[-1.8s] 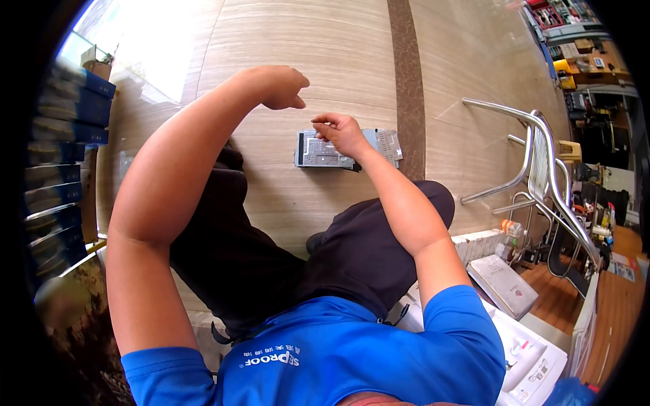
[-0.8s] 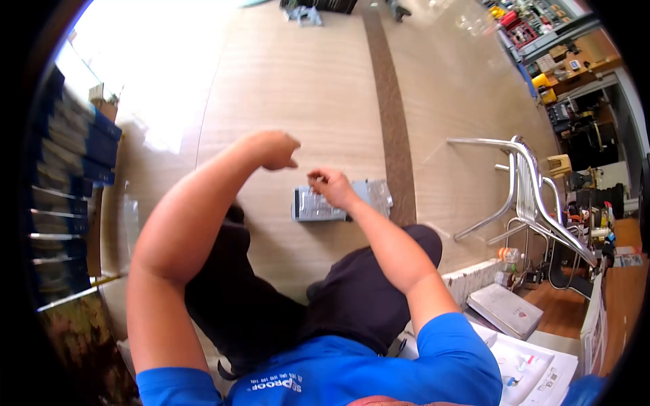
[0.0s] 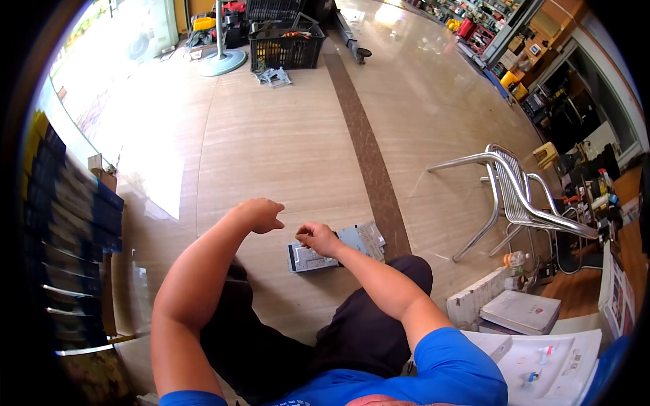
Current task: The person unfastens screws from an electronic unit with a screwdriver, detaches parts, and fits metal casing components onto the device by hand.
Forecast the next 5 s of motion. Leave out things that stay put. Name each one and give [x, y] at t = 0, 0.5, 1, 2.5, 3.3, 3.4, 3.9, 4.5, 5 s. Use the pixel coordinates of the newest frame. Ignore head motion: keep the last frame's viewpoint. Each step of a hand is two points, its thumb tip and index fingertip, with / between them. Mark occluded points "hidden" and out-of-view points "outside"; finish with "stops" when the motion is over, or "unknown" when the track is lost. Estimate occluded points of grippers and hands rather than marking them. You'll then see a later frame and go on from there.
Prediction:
left hand: [281, 226]/[280, 208] [287, 227]/[283, 211] [265, 233]/[262, 218] [305, 227]/[302, 204] [287, 204]/[281, 187] [289, 203]/[284, 184] [295, 200]/[290, 184] stops
right hand: [296, 236]/[297, 236] [300, 240]/[297, 235] [305, 237]/[301, 235] [316, 240]/[314, 237] [309, 239]/[307, 234] stops

